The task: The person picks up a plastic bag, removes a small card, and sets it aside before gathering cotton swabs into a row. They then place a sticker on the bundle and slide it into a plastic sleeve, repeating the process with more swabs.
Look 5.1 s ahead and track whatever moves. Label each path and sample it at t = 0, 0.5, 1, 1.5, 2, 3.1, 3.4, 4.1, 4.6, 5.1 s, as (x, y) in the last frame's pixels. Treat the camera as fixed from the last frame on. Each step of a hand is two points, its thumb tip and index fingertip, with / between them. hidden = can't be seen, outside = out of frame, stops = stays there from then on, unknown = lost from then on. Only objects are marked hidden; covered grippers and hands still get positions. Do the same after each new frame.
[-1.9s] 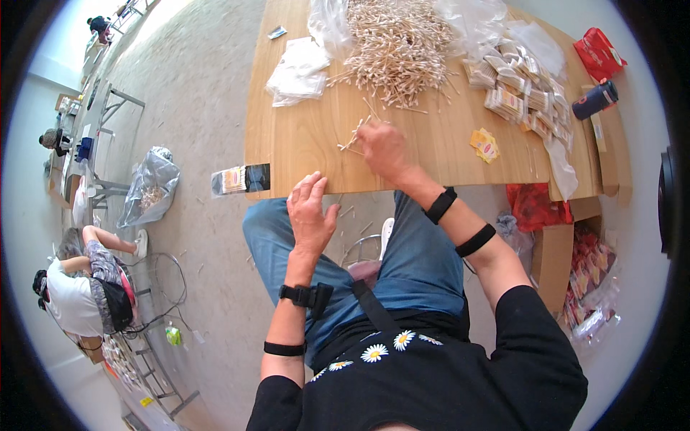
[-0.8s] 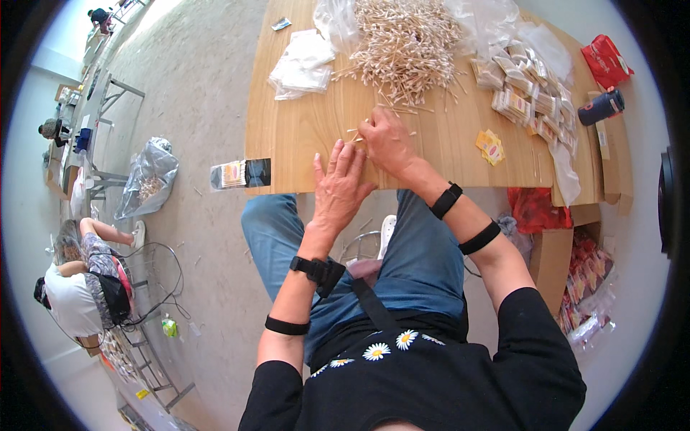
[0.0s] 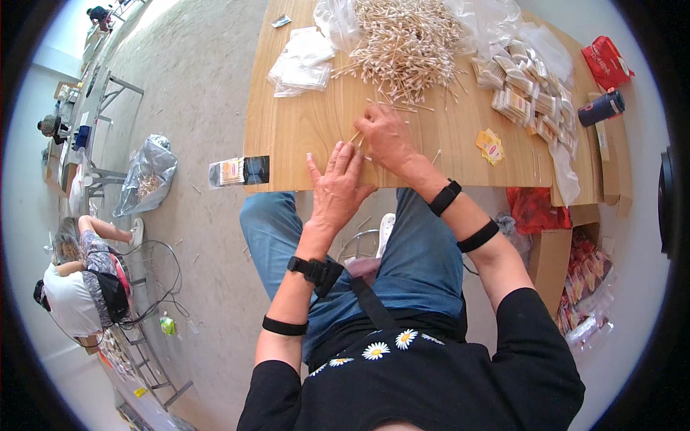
right hand: (368, 133)/(366, 127) (369, 144)/(370, 139) (377, 141)/(374, 140) (379, 151)/(380, 146) (376, 158)/(375, 152) (400, 149)/(399, 145) (372, 150)/(371, 144) (395, 124)/(392, 120) (381, 137)/(381, 134) (406, 113)/(406, 110)

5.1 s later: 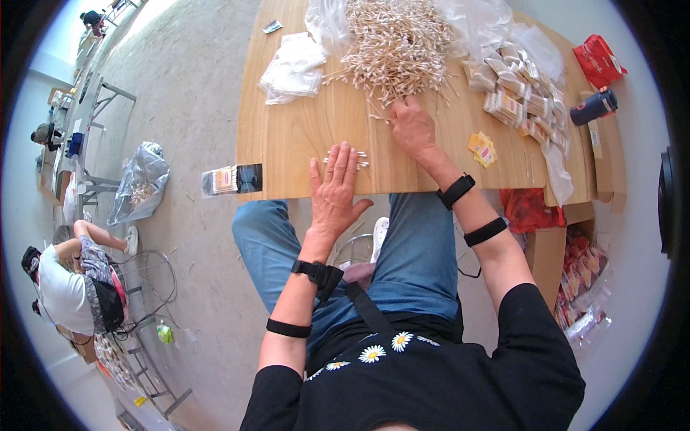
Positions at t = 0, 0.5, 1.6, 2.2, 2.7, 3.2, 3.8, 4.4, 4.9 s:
right hand: (397, 117)/(397, 115) (369, 131)/(371, 130) (395, 126)/(396, 123) (370, 142)/(370, 139) (374, 115)/(378, 113) (339, 96)/(338, 88) (371, 139)/(375, 136) (373, 125)/(374, 129) (365, 126)/(366, 125)

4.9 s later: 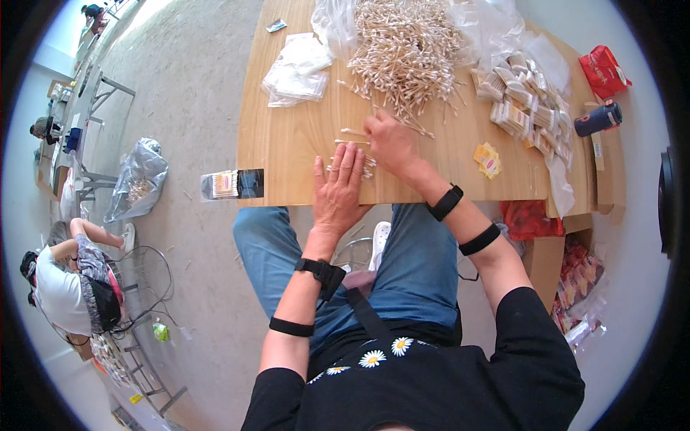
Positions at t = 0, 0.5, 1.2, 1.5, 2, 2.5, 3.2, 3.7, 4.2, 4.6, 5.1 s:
small bunch of cotton swabs: (353, 165) (351, 160) (358, 158) (342, 170) (335, 169) (315, 169) (316, 170) (325, 170) (321, 169) stops
left hand: (374, 201)/(361, 151) (374, 204)/(361, 148) (357, 200)/(359, 146) (342, 195)/(338, 156) (340, 198)/(330, 156) (326, 205)/(304, 153) (321, 201)/(309, 154) (316, 198)/(310, 158) (317, 198)/(311, 157) (318, 203)/(306, 162) (321, 210)/(307, 183)
right hand: (369, 132)/(370, 131) (367, 150)/(366, 148) (370, 213)/(370, 153) (353, 210)/(353, 157) unknown

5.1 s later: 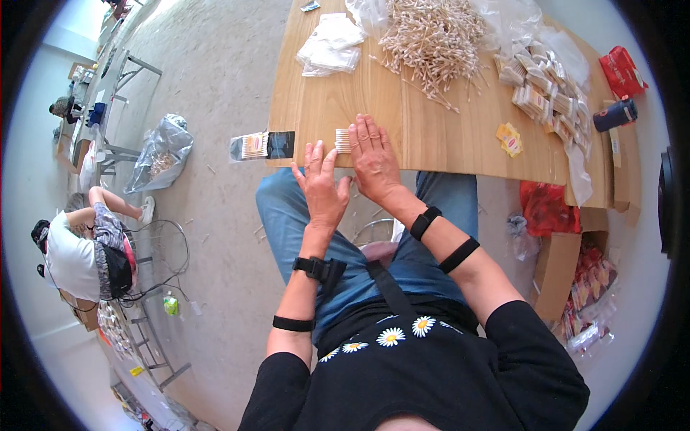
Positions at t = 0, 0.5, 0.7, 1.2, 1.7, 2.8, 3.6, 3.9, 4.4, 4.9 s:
left hand: (347, 179)/(335, 150) (345, 180)/(336, 155) (347, 178)/(336, 153) (347, 175)/(337, 150) (340, 166)/(335, 146) (334, 156)/(334, 139) (333, 148)/(336, 136) (344, 177)/(333, 143) (347, 189)/(328, 140) (340, 177)/(328, 128)

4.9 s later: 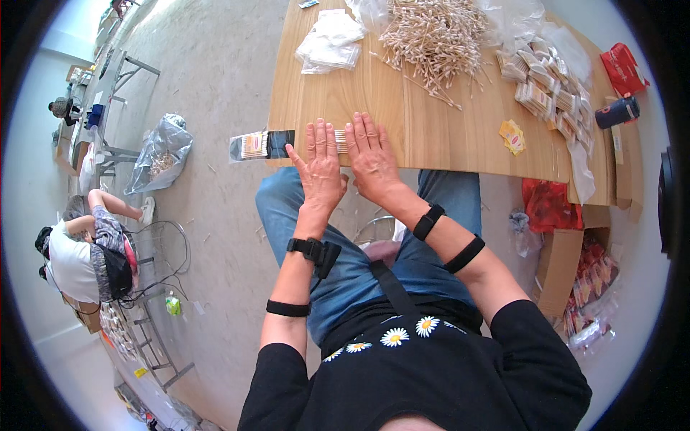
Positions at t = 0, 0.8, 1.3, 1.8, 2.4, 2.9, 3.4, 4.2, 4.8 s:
small bunch of cotton swabs: (341, 141) (341, 140) (340, 141) (341, 141) (345, 140) (349, 140) (349, 138) (356, 139) (362, 140)
left hand: (341, 176)/(329, 127) (343, 179)/(331, 129) (342, 177)/(331, 122) (341, 178)/(337, 129) (347, 174)/(339, 123) (343, 168)/(337, 125) (345, 167)/(339, 124) (353, 166)/(346, 126) (255, 152)/(267, 157)
right hand: (357, 172)/(351, 127) (353, 175)/(350, 127) (353, 176)/(345, 125) (352, 177)/(345, 126) (357, 177)/(347, 125) (363, 181)/(370, 121) (356, 176)/(353, 125) (363, 175)/(357, 124) (367, 181)/(363, 124)

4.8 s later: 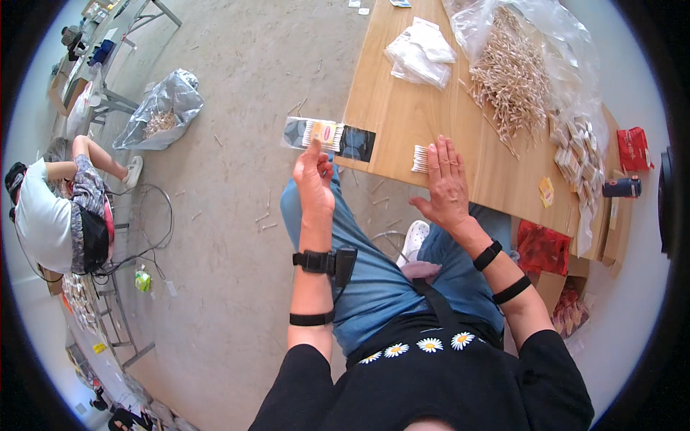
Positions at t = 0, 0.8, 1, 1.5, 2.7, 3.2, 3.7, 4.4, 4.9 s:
small bunch of cotton swabs: (425, 159) (380, 150) (357, 144) (342, 138) (353, 140) (351, 140) (344, 140) (341, 140) (338, 140)
left hand: (312, 141)/(317, 148) (312, 124)/(315, 126) (315, 123)/(315, 126) (313, 123)/(313, 124) (314, 123)/(315, 123) (313, 124)/(315, 123) (311, 124)/(314, 123) (299, 119)/(304, 123) (301, 120)/(306, 122)
right hand: (415, 200)/(433, 145) (373, 196)/(391, 133) (351, 192)/(368, 127) (337, 172)/(356, 120) (342, 180)/(373, 123) (342, 179)/(369, 123) (338, 179)/(361, 123) unknown

